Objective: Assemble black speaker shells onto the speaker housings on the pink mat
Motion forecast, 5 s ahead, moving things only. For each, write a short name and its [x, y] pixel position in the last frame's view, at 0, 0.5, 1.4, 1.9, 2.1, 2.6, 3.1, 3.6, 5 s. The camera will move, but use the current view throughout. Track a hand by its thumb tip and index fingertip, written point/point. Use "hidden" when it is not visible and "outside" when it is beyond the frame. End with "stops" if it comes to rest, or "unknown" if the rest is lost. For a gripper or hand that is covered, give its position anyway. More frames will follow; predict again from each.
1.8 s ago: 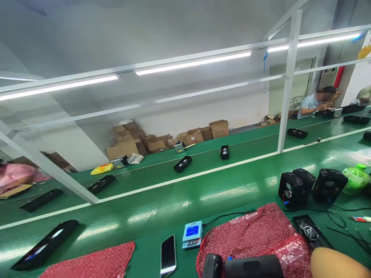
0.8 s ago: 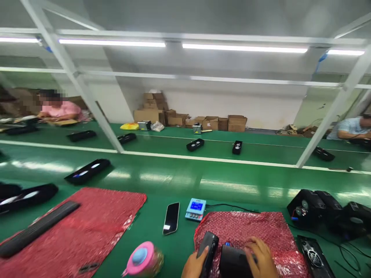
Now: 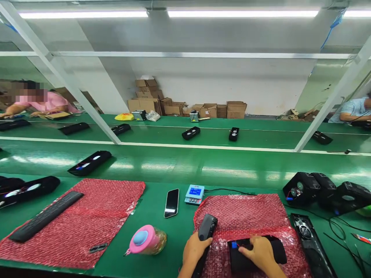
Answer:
black speaker housing: [204, 241] [230, 236] [250, 247] stops
black speaker housing: [255, 254] [297, 267] [287, 250] [287, 248] stops
left hand: [209, 239]/[204, 237] [236, 236]/[232, 236] [248, 276]/[248, 255] outside/[247, 254] outside/[247, 254] outside/[248, 253] outside/[248, 253] outside/[247, 253] outside/[248, 252]
right hand: [241, 245]/[251, 249] [271, 261]/[279, 256] [297, 272]/[278, 253] [293, 265]/[275, 251] [295, 267]/[275, 249] [296, 267]/[276, 248] [296, 268]/[276, 249] stops

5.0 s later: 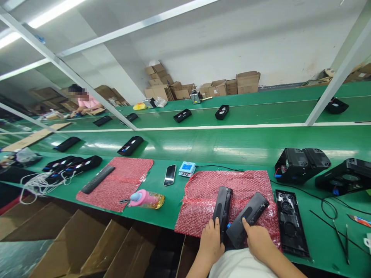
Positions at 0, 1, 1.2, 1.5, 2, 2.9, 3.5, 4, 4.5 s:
black speaker housing: [221, 214] [222, 213] [222, 213] [224, 213] [225, 214] [236, 220] stops
black speaker housing: [248, 219] [247, 217] [250, 218] [266, 225] [261, 220] [261, 220] [261, 220] hidden hidden
black speaker shell: [291, 222] [291, 222] [291, 222] [291, 222] [287, 224] [271, 230] [273, 228] [265, 225] [265, 223]
left hand: [219, 245]/[217, 219] [219, 242]/[217, 219] [219, 241]/[217, 219] [220, 241]/[218, 219] [223, 244]/[221, 221] [262, 254]/[259, 229] [268, 261]/[275, 238] [259, 246]/[255, 219] [265, 251]/[258, 218]
right hand: [253, 237]/[244, 220] [241, 204]/[252, 191] [248, 207]/[256, 192] [275, 213]/[276, 205] [291, 222]/[292, 222] [275, 223]/[269, 213] [275, 222]/[270, 218] unknown

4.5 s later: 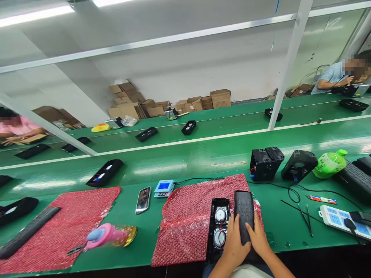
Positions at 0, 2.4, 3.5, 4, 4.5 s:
black speaker shell: [245, 221] hidden hidden hidden [235, 231]
black speaker shell: hidden hidden outside outside [163, 242]
left hand: [246, 249]/[238, 218] outside outside unknown
right hand: [247, 222]/[253, 211] [147, 270]/[146, 267] unknown

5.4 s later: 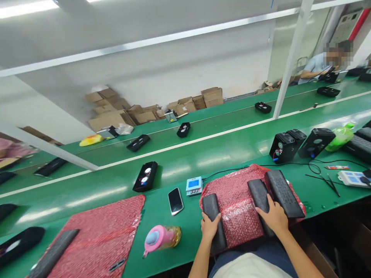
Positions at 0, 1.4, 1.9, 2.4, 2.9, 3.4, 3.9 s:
black speaker shell: [262, 204] [274, 210] [272, 237] [274, 226] [261, 203] stops
left hand: [218, 214]/[204, 212] [216, 226]/[209, 211] stops
right hand: [260, 206]/[270, 195] [284, 207]/[259, 206] [302, 241]/[251, 242] [290, 223]/[264, 218] [259, 208]/[270, 196] stops

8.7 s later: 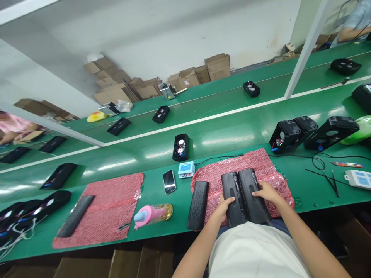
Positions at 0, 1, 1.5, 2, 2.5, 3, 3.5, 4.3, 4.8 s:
left hand: [234, 197]/[228, 190] [234, 199]/[228, 190] [234, 200]/[227, 190] [235, 203]/[228, 190] [235, 203]/[228, 191] [235, 202]/[226, 192] [235, 202]/[226, 192] [235, 202]/[226, 191] [234, 203]/[218, 194]

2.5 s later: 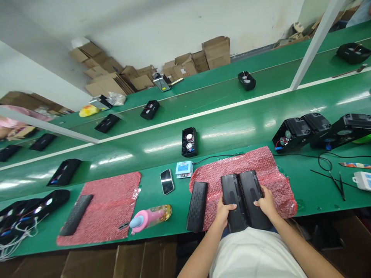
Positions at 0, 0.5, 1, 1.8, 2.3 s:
left hand: [235, 207]/[228, 194] [235, 207]/[226, 194] [235, 207]/[226, 194] [236, 206]/[226, 193] [235, 207]/[218, 195]
right hand: [257, 201]/[258, 185] [257, 201]/[259, 186] [257, 201]/[259, 186] [257, 200]/[259, 184] [257, 201]/[267, 182]

